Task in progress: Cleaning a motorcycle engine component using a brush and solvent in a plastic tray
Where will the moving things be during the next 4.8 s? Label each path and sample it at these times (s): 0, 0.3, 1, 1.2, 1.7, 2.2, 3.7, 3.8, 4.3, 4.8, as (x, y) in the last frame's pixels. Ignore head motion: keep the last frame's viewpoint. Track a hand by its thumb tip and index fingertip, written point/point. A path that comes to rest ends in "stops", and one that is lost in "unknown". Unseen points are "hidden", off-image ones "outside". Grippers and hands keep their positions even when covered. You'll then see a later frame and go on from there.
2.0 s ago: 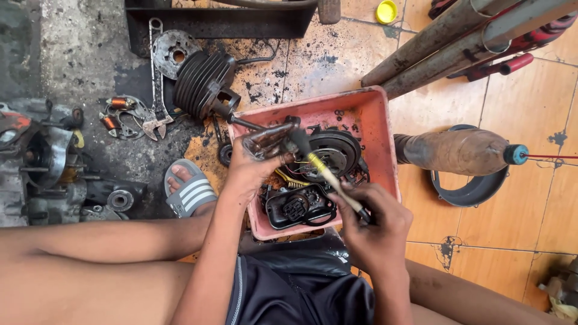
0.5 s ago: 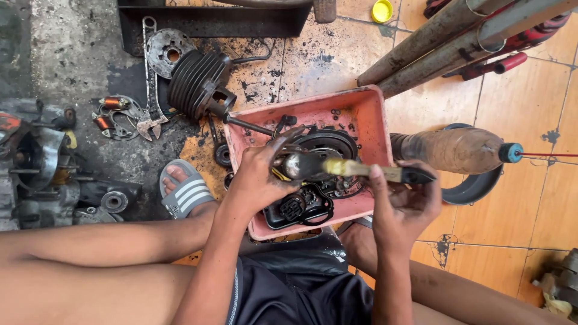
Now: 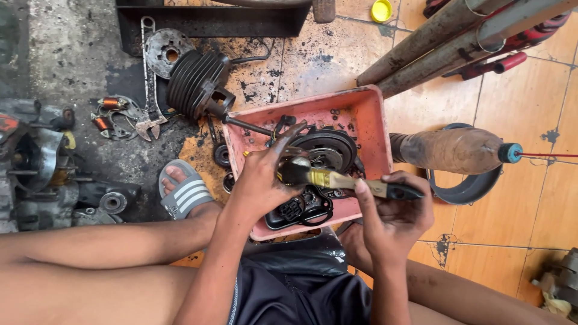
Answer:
wooden-handled paintbrush: (352, 182) (351, 184) (386, 178) (371, 179) (355, 191) (374, 182) (336, 168) (337, 167) (344, 162) (339, 166)
small round metal engine part: (290, 169) (292, 168) (294, 167) (293, 168) (298, 169) (291, 170) (283, 164) (283, 161) (281, 157) (277, 152)
left hand: (302, 183)/(305, 125) (304, 187)/(301, 122) (303, 181)/(292, 121) (306, 184)/(291, 121) (303, 185)/(305, 132) (307, 187)/(286, 125) (281, 163)/(277, 157) (281, 164)/(278, 156) (288, 155)/(290, 144) (282, 157)/(274, 143)
right hand: (361, 182)/(391, 183) (361, 188)/(388, 185) (403, 184)/(434, 185) (385, 182)/(419, 179) (367, 189)/(397, 190) (393, 189)/(423, 190) (338, 169)/(359, 171) (340, 167)/(363, 170) (368, 164)/(388, 162) (353, 166)/(372, 168)

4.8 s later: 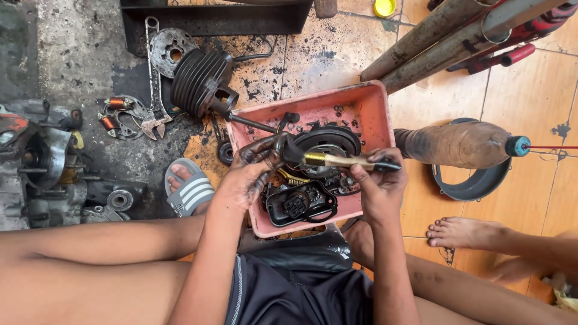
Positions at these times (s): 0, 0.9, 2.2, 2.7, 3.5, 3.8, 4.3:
wooden-handled paintbrush: (341, 162) (332, 159) (339, 163) (346, 164) (354, 155) (353, 158) (351, 163)
left hand: (284, 153)/(276, 140) (267, 163)/(257, 146) (264, 164)/(252, 143) (287, 168)/(284, 141) (288, 170)/(290, 144) (286, 170)/(284, 143) (288, 172)/(286, 147)
right hand: (355, 161)/(374, 163) (346, 162)/(362, 160) (343, 170)/(364, 179) (350, 165)/(372, 170) (379, 155)/(396, 156) (374, 159)/(398, 162) (371, 161)/(394, 160)

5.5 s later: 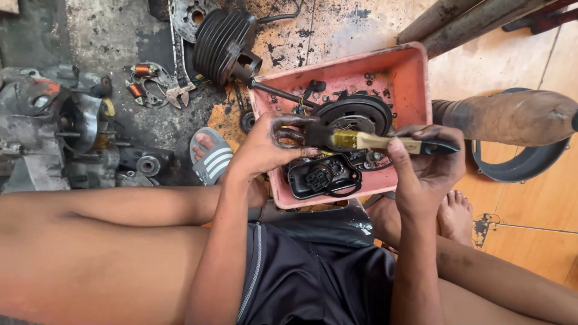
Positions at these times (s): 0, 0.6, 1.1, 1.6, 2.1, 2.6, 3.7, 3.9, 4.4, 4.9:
wooden-handled paintbrush: (379, 143) (379, 145) (385, 138) (378, 145) (380, 131) (382, 131) (389, 137) (372, 142) (384, 138) (382, 147)
right hand: (395, 136)/(423, 138) (395, 140)/(422, 142) (398, 137)/(428, 143) (383, 141)/(409, 144) (398, 126)/(418, 127) (396, 126)/(420, 127) (399, 133)/(431, 141) (380, 140)/(411, 145) (397, 138)/(429, 148) (389, 144)/(425, 150)

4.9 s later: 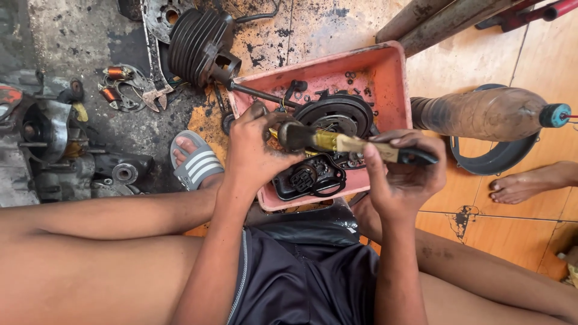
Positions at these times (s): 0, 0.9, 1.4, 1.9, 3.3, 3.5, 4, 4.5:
wooden-handled paintbrush: (361, 146) (372, 134) (363, 141) (375, 135) (353, 165) (354, 164) (331, 172) (332, 172)
small round metal engine part: (287, 135) (292, 127) (288, 127) (300, 131) (285, 122) stops
left hand: (301, 150)/(289, 121) (305, 142)/(302, 120) (298, 149)/(290, 112) (310, 155)/(302, 118) (294, 144)/(285, 107) (302, 138)/(293, 103) (284, 132)/(279, 104) (277, 137)/(281, 108)
right hand: (368, 143)/(403, 148) (391, 130)/(417, 135) (377, 133)/(404, 140) (395, 134)/(422, 142) (354, 172)/(385, 188) (354, 169)/(382, 186) (341, 188)/(330, 203) (348, 185)/(341, 198)

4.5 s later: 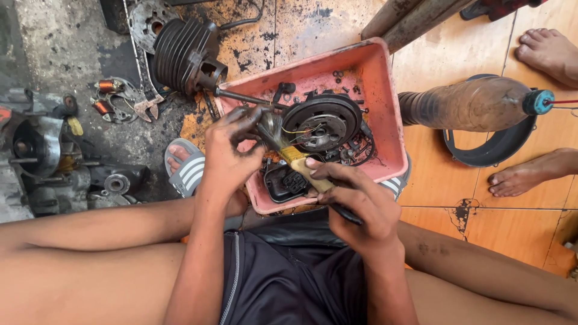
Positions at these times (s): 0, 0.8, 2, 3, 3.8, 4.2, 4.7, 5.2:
wooden-handled paintbrush: (307, 172) (311, 176) (356, 166) (316, 177) (307, 179) (308, 167) (299, 181) (307, 165)
small round metal engine part: (268, 125) (268, 131) (281, 141) (280, 134) (278, 136) (271, 133) stops
left hand: (260, 140)/(261, 111) (274, 145)/(265, 115) (290, 168)/(284, 123) (289, 158)/(283, 121) (287, 157)/(282, 122) (273, 150)/(272, 125) stops
right hand: (324, 184)/(317, 197) (328, 187)/(320, 204) (363, 171)/(366, 202) (325, 206)/(316, 212) (318, 204)/(302, 221) (319, 201)/(310, 212) (313, 195)/(307, 209) (317, 190)/(302, 205)

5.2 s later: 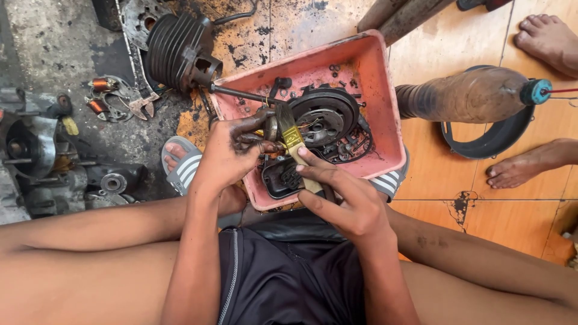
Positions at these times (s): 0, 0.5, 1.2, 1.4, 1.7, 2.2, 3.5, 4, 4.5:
wooden-handled paintbrush: (303, 161) (302, 160) (319, 158) (307, 169) (309, 169) (358, 159) (340, 157) (410, 140) (441, 142)
small round metal engine part: (271, 127) (269, 126) (270, 126) (265, 124) (263, 124) (266, 126) (274, 135) (277, 161) hidden
left hand: (267, 144)/(270, 118) (263, 142)/(267, 118) (271, 145)/(266, 114) (266, 138)/(259, 108) (269, 139)/(263, 107) (266, 146)/(274, 109) (286, 159)/(280, 120) (277, 179)/(278, 172) (279, 200)/(284, 193)
right hand: (313, 185)/(298, 201) (306, 188)/(300, 203) (330, 182)/(329, 201) (311, 183)/(323, 197) (312, 179)/(330, 193) (369, 163)/(402, 180) (354, 154)/(387, 169) (428, 137)/(458, 154) (454, 133)/(480, 158)

